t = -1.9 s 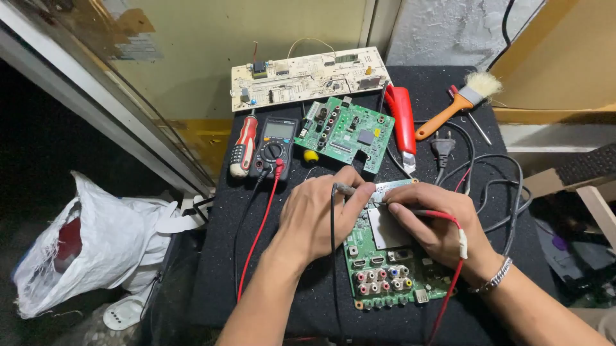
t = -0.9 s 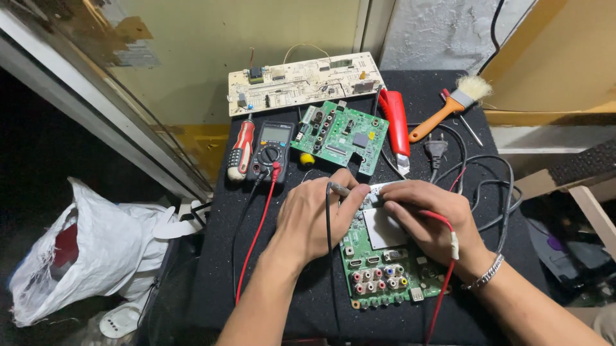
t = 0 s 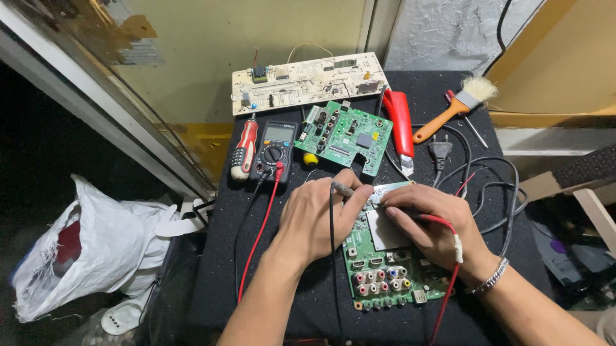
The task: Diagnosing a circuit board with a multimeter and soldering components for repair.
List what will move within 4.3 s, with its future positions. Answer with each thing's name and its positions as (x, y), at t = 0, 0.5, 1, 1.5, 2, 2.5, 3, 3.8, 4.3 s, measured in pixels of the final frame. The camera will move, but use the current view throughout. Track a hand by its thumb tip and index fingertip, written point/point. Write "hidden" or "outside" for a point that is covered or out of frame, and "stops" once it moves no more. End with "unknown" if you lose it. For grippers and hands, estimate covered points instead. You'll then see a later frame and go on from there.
multimeter probe with red lead: (412, 214) (412, 214) (412, 212) (408, 213) (407, 213) (406, 215) (405, 217) (407, 229) (408, 228)
left hand: (370, 185)/(356, 200) (370, 186)/(355, 202) (365, 181)/(354, 194) (367, 184)/(354, 197) (366, 183)/(354, 197) (366, 183)/(355, 195) (367, 184)/(356, 194) (358, 182)/(350, 198) (358, 182)/(350, 199)

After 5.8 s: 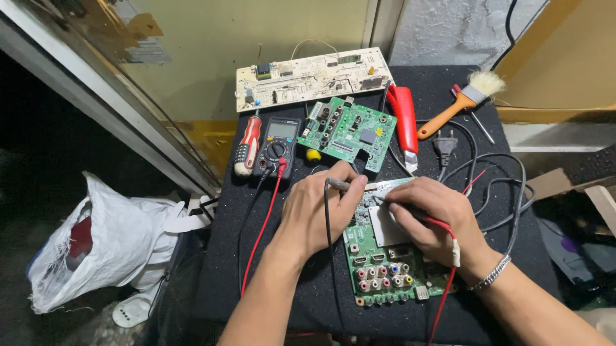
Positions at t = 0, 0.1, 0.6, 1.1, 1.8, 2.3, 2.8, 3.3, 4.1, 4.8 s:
gray multimeter probe with black lead: (342, 185) (342, 185) (342, 186) (342, 186) (329, 182) (322, 178) (338, 182) stops
multimeter probe with red lead: (413, 213) (413, 215) (419, 216) (416, 216) (408, 223) (397, 211) (419, 203) (423, 205) (416, 211) (414, 214)
right hand: (394, 202)/(388, 202) (391, 206)/(386, 206) (392, 203)/(385, 200) (392, 205)/(385, 204) (399, 216)/(382, 202) (382, 205)/(378, 198) (397, 193)/(386, 180) (396, 197)/(392, 189) (392, 206)/(387, 202) (391, 208)/(384, 203)

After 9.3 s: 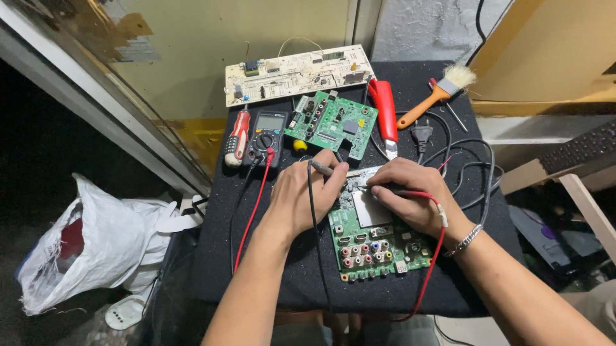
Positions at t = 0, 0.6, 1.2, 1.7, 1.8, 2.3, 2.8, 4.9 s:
gray multimeter probe with black lead: (324, 170) (323, 171) (319, 171) (306, 168) (306, 169) (319, 168) (319, 169) hidden
multimeter probe with red lead: (397, 192) (402, 193) (401, 191) (420, 192) (421, 192) (420, 186) (412, 186) (361, 264)
red utility knife: (386, 114) (386, 114) (386, 114) (386, 114) (386, 114) (386, 114) (386, 114) (411, 108)
left hand: (343, 163)/(333, 182) (346, 165)/(337, 183) (345, 165)/(339, 179) (333, 163)/(331, 179) (332, 164)/(330, 177) (343, 160)/(338, 171) (339, 159)/(338, 166) outside/(289, 333)
right hand: (374, 187)/(368, 186) (373, 186)/(370, 184) (374, 184)/(371, 181) (395, 181)/(377, 183) (397, 181)/(378, 184) (406, 167)/(379, 168) (401, 164)/(387, 176) (414, 97)/(405, 86)

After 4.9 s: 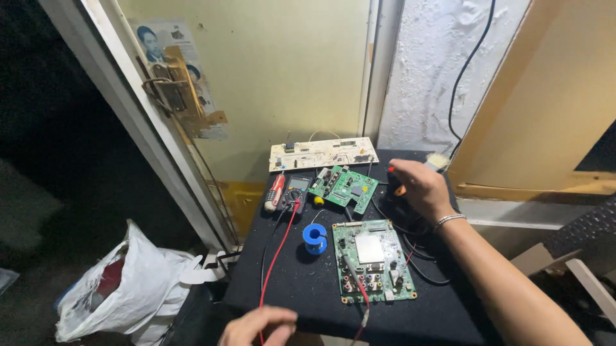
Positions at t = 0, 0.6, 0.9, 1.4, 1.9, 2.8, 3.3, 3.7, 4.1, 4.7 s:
red utility knife: (396, 180) (405, 208) (402, 207) (405, 199) (408, 202) (414, 207) stops
left hand: (290, 328)/(299, 316) (350, 232)/(346, 219) (352, 232)/(348, 221) (353, 225)/(351, 217) (361, 221)/(362, 215) (354, 220)/(356, 216) stops
right hand: (398, 173)/(391, 165) (379, 208)/(383, 199) (377, 220)/(373, 219) (377, 206)/(377, 202) (399, 188)/(397, 189) (373, 225)/(371, 221) stops

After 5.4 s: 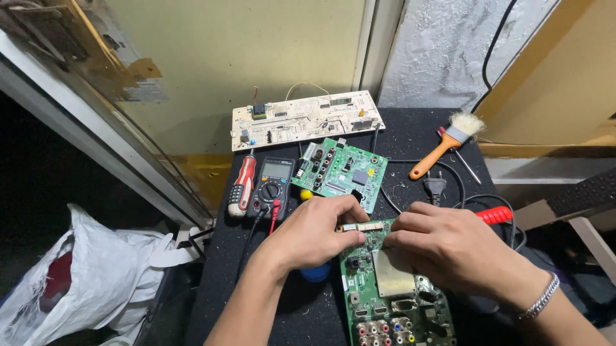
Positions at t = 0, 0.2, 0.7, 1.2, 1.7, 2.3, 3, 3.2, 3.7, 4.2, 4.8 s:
large green circuit board with silver heatsink: (396, 287) (396, 286) (395, 287) (392, 287) (388, 285) (388, 289) (387, 292) (387, 287) (379, 256) (354, 242) (323, 248)
red utility knife: (460, 224) (461, 224) (459, 225) (455, 216) (463, 211) (514, 168) (459, 172) (461, 173) (465, 170) (461, 187) (430, 221)
left hand: (361, 238)/(362, 228) (362, 237)/(361, 226) (356, 231)/(363, 226) (353, 232)/(357, 227) (351, 221)/(348, 218) (363, 224)/(358, 211) (371, 254)/(360, 226) (379, 247)/(356, 228) (359, 203)/(352, 191) (347, 195)/(345, 184) (317, 198)/(315, 192)
right hand: (392, 254)/(388, 248) (393, 246)/(388, 241) (395, 247)/(387, 241) (403, 224)/(392, 216) (401, 207)/(395, 201) (503, 157)/(505, 153) (461, 149)/(461, 150) (463, 150)/(463, 151) (474, 146)/(474, 147) (439, 174)/(436, 169) (379, 250)/(385, 235)

